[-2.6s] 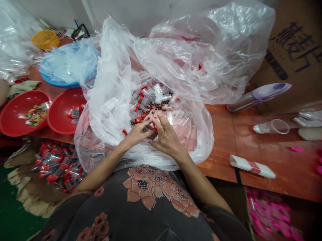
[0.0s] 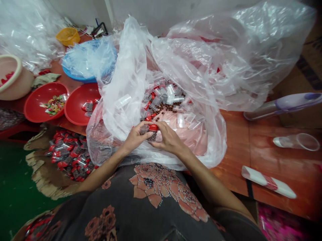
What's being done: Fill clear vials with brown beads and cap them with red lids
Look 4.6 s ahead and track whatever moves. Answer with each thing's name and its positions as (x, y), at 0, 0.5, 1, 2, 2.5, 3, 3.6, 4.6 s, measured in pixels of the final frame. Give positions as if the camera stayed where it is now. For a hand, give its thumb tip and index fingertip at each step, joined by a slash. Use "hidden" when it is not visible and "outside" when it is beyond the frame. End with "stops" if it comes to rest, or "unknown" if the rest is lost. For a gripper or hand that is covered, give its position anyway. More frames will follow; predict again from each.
clear vial with brown beads: (152, 135) (154, 138) (135, 115) (161, 131) (146, 123) (83, 100) hidden hidden
red lid: (153, 128) (155, 131) (136, 106) (162, 122) (149, 115) hidden hidden hidden
clear vial with brown beads: hidden hidden hidden hidden hidden (164, 123) (153, 116) (154, 114)
left hand: (154, 133)/(153, 124) (155, 136)/(155, 127) (130, 115)/(127, 107) (162, 129)/(158, 125) (149, 123)/(141, 116) (99, 95)/(87, 94) (155, 113)/(160, 107) (157, 120)/(157, 109)
right hand: (151, 141)/(151, 124) (153, 143)/(154, 126) (163, 132)/(166, 115) (156, 141)/(161, 117) (156, 145)/(165, 113) (174, 122)/(171, 118) (165, 111)/(162, 109) (161, 114)/(157, 110)

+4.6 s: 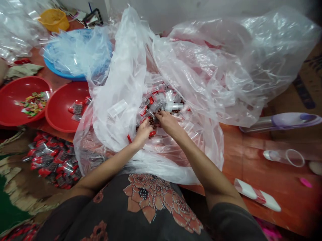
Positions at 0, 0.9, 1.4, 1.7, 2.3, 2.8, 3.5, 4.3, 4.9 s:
clear vial with brown beads: (150, 120) (157, 123) (156, 122) (155, 123) (156, 127) (156, 130) (146, 131) (149, 131) (157, 138)
red lid: hidden hidden hidden hidden hidden hidden hidden (165, 120) (163, 136)
left hand: (154, 130)/(154, 116) (161, 127)/(161, 120) (158, 130)/(159, 118) (158, 132)/(159, 121) (158, 135)/(160, 125) (157, 136)/(162, 127) (148, 137)/(148, 127) (152, 136)/(154, 129) (161, 147)/(164, 137)
right hand: (158, 121)/(153, 117) (163, 127)/(163, 119) (171, 124)/(166, 112) (165, 125)/(158, 117) (160, 130)/(158, 127) (162, 134)/(160, 128) (154, 106)/(151, 103) (167, 124)/(163, 111) (168, 140)/(162, 133)

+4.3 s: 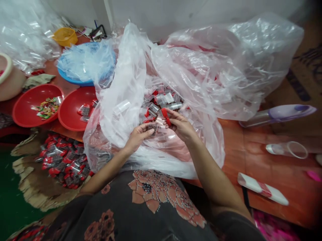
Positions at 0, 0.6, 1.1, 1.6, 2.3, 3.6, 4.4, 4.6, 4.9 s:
clear vial with brown beads: (151, 127) (160, 135) (163, 136) (159, 143) (157, 142) hidden hidden hidden hidden
red lid: (166, 116) (164, 129) (166, 129) (160, 136) (159, 135) hidden hidden hidden hidden
left hand: (155, 130)/(156, 124) (163, 139)/(165, 131) (166, 137)/(167, 128) (160, 128)/(166, 126) (160, 124)/(165, 133) (81, 94)/(77, 89) (161, 124)/(163, 118) (157, 126)/(157, 121) (157, 116)/(159, 109)
right hand: (168, 119)/(164, 109) (169, 133)/(163, 127) (159, 144)/(166, 125) (156, 150)/(159, 132) (152, 146)/(158, 127) (166, 129)/(164, 125) (168, 123)/(164, 119) (163, 122)/(161, 119) (166, 115)/(164, 114)

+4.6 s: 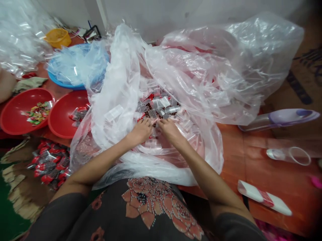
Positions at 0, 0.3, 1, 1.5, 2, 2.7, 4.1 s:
clear vial with brown beads: hidden hidden hidden (151, 117) (157, 125) (147, 127) (145, 133)
left hand: (152, 131)/(153, 125) (152, 121)/(155, 113) (152, 134)/(152, 134) (157, 124)/(157, 111) (159, 133)/(162, 122) (150, 134)/(150, 124) (147, 132)/(149, 128)
right hand: (158, 126)/(157, 123) (161, 119)/(160, 118) (147, 115)/(144, 106) (155, 119)/(158, 111) (169, 120)/(168, 119) (164, 118)/(160, 114) (155, 116)/(155, 110)

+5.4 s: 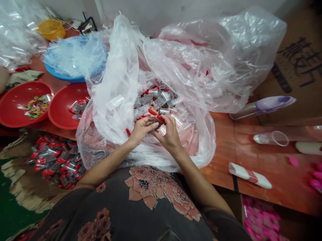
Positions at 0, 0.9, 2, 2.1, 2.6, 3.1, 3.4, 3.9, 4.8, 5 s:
clear vial with brown beads: (156, 123) (149, 136) hidden hidden hidden hidden hidden hidden hidden hidden
red lid: (159, 118) (151, 128) hidden hidden hidden hidden hidden hidden hidden hidden
left hand: (160, 124)/(158, 120) (151, 115)/(156, 128) (67, 89)/(69, 81) (86, 93)/(84, 81) (151, 107)/(156, 102) (154, 109)/(156, 109) (153, 107)/(154, 107) (149, 104)/(154, 100) (146, 104)/(149, 101) (145, 100)/(149, 92)
right hand: (154, 130)/(160, 112) (148, 141)/(151, 120) (159, 117)/(156, 118) (153, 114)/(151, 113) (159, 116)/(160, 112) (171, 113)/(170, 108) (168, 106)/(166, 106) (154, 108)/(155, 102) (153, 103)/(150, 102) (151, 107)/(150, 100)

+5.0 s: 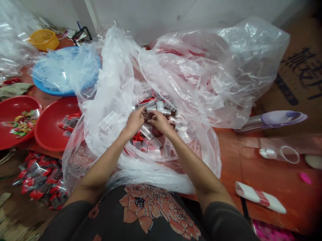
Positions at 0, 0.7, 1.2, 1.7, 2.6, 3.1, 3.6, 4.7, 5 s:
clear vial with brown beads: (147, 116) (158, 130) (157, 137) (155, 139) (144, 128) (143, 129) (153, 146) (158, 154) (160, 155)
red lid: hidden hidden hidden hidden hidden (151, 108) (169, 142) (165, 147) (164, 152)
left hand: (141, 115)/(146, 106) (159, 133)/(161, 126) (158, 143)/(160, 133) (159, 146)/(161, 135) (148, 132)/(147, 124) (147, 135)/(147, 126) (156, 152)/(159, 141) (162, 163)/(166, 151) (161, 163)/(165, 152)
right hand: (149, 121)/(147, 113) (162, 133)/(161, 119) (163, 140)/(161, 132) (163, 143)/(167, 137) (149, 103)/(144, 103) (148, 109)/(147, 107) (175, 137)/(171, 130) (165, 152)/(163, 146) (166, 156)/(161, 150)

